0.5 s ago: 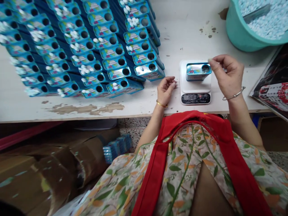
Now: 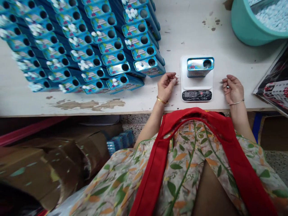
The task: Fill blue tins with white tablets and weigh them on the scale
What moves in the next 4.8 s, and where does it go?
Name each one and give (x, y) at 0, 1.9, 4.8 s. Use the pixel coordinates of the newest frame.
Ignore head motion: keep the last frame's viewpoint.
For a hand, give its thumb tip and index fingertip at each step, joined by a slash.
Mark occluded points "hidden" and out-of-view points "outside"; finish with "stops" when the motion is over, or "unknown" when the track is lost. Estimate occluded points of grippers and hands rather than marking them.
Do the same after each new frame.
blue tin: (200, 67) outside outside
handful of white tablets: (228, 86) (226, 88) (222, 90)
left hand: (175, 80)/(175, 74) outside unknown
right hand: (225, 77)/(227, 77) (229, 72)/(219, 81) (225, 75)/(212, 85)

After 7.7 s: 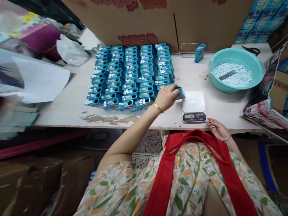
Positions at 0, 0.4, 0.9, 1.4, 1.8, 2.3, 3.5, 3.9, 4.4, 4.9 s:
blue tin: (179, 94) (197, 95) (194, 95) (194, 95) (194, 95) (194, 95) (194, 95) (194, 95) (194, 95) (199, 62)
handful of white tablets: (213, 127) (215, 120) (216, 119) (217, 118) (211, 116) (201, 114) (213, 124) (209, 126) (210, 121) (211, 118)
left hand: (179, 95)/(180, 94) (197, 98)/(199, 91) (196, 58)/(197, 48) (191, 69)/(189, 66) (181, 107)/(181, 99) (191, 97)/(189, 95) (176, 101)/(178, 99) (179, 111)/(183, 107) (187, 99)/(183, 82) (196, 66)/(197, 60)
right hand: (209, 122)/(209, 119) (212, 117)/(212, 116) (213, 112)/(210, 114) (213, 117)/(214, 116) (210, 118)/(212, 118) (198, 108)/(197, 111) (208, 116)/(207, 119) (202, 119)/(204, 123) (205, 113)/(203, 119) (208, 110)/(204, 116)

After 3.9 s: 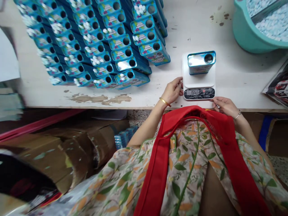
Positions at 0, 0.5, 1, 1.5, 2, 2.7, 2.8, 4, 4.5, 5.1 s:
blue tin: (201, 62) (201, 62) outside outside stops
blue tin: (154, 52) (154, 52) (154, 52) (154, 52) (172, 54) (202, 52) (202, 52) (209, 51) (201, 60) (206, 47)
handful of white tablets: (218, 107) (221, 102) (222, 97) (223, 95) (223, 95) (228, 91) (225, 91) (214, 74) (212, 73) (226, 83)
left hand: (180, 85)/(185, 79) (191, 68)/(184, 34) outside outside (175, 55)/(174, 54) (185, 40)/(181, 34) (175, 52)/(172, 50) (206, 64)/(205, 54) (196, 69)/(197, 62) (195, 60)/(190, 36)
right hand: (210, 99)/(211, 102) (216, 92)/(211, 97) (221, 86)/(212, 93) (220, 88)/(215, 94) (223, 86)/(218, 89) (225, 88)/(225, 87) (224, 85)/(223, 87) (222, 58)/(214, 66) (213, 60)/(211, 64) (229, 75)/(224, 73)

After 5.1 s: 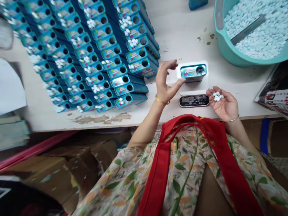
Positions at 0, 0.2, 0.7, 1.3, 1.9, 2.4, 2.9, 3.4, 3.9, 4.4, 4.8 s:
blue tin: (194, 73) (194, 73) (194, 73) (194, 73) (194, 73) (194, 73) (194, 73) (194, 73) (193, 71) outside (200, 2)
blue tin: (143, 68) (143, 68) (143, 68) (143, 68) (143, 68) (143, 68) (143, 68) (143, 68) (143, 68) (143, 68) (155, 68)
handful of white tablets: (218, 97) (215, 104) (214, 102) (213, 99) (219, 98) (224, 99) (218, 87) (220, 90) (221, 92) (223, 94) (218, 95)
left hand: (186, 83)/(179, 64) (206, 106)/(209, 103) (213, 112)/(214, 112) (205, 71)/(202, 71) (173, 71)/(171, 57) (176, 73)/(175, 63) (183, 74)/(181, 62) (179, 69)/(178, 63) (193, 82)/(191, 63) (200, 4)/outside (167, 45)/(159, 32)
right hand: (220, 89)/(215, 88) (216, 97)/(211, 95) (213, 107)/(209, 105) (215, 92)/(210, 90) (220, 92)/(217, 91) (223, 92)/(222, 92) (216, 79)/(211, 83) (203, 60)/(197, 66) (202, 56)/(196, 63) (221, 84)/(215, 86) (217, 88)/(212, 90)

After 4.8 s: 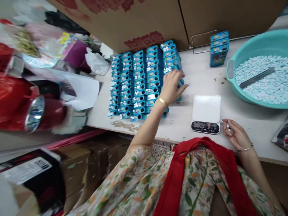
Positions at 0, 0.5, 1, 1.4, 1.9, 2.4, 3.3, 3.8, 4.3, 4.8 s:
blue tin: (176, 99) (188, 102) (205, 108) stops
handful of white tablets: (228, 127) (227, 132) (226, 135) (224, 133) (223, 131) (221, 128) hidden hidden hidden hidden
left hand: (189, 85)/(185, 77) (190, 102)/(188, 101) (221, 127)/(222, 122) (226, 143)/(227, 142) (223, 139)/(223, 139) (214, 108)/(214, 106) (188, 111)/(190, 107) (206, 122)/(206, 104) (209, 121)/(210, 105) (189, 112)/(190, 99)
right hand: (227, 120)/(223, 120) (226, 126)/(223, 125) (229, 128)/(224, 127) (225, 133)/(219, 134) (221, 131)/(215, 133) (225, 121)/(219, 119) (227, 107)/(229, 102) (228, 106)/(229, 110) (218, 98)/(220, 90) (231, 107)/(229, 107)

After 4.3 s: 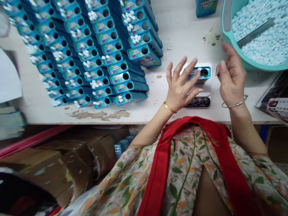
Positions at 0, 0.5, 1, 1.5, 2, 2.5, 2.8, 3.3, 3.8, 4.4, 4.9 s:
blue tin: (199, 75) (199, 75) (199, 75) (199, 75) (199, 75) (198, 77) (198, 77) (198, 77) (198, 77) (202, 71) (214, 1)
teal basin of white tablets: (260, 30) (260, 30) (260, 30) (260, 30) (262, 31) (264, 25) outside stops
handful of white tablets: hidden hidden hidden (237, 93) (243, 75) (265, 68) (240, 84) hidden hidden hidden hidden
left hand: (202, 94)/(202, 74) (176, 83)/(175, 66) (185, 84)/(186, 69) (183, 75)/(183, 60) (179, 75)/(179, 64) (193, 87)/(197, 69) (188, 85)/(189, 59) (183, 79)/(183, 61) (187, 78)/(188, 66) (203, 76)/(204, 58) (201, 21)/outside
right hand: (215, 59)/(215, 49) (230, 72)/(226, 73) (208, 59)/(208, 36) (241, 81)/(236, 82) (262, 44)/(240, 65) outside/(265, 59) (235, 82)/(240, 77) (233, 81)/(232, 87) (234, 78)/(231, 86) (229, 74)/(225, 72) (222, 89)/(220, 89)

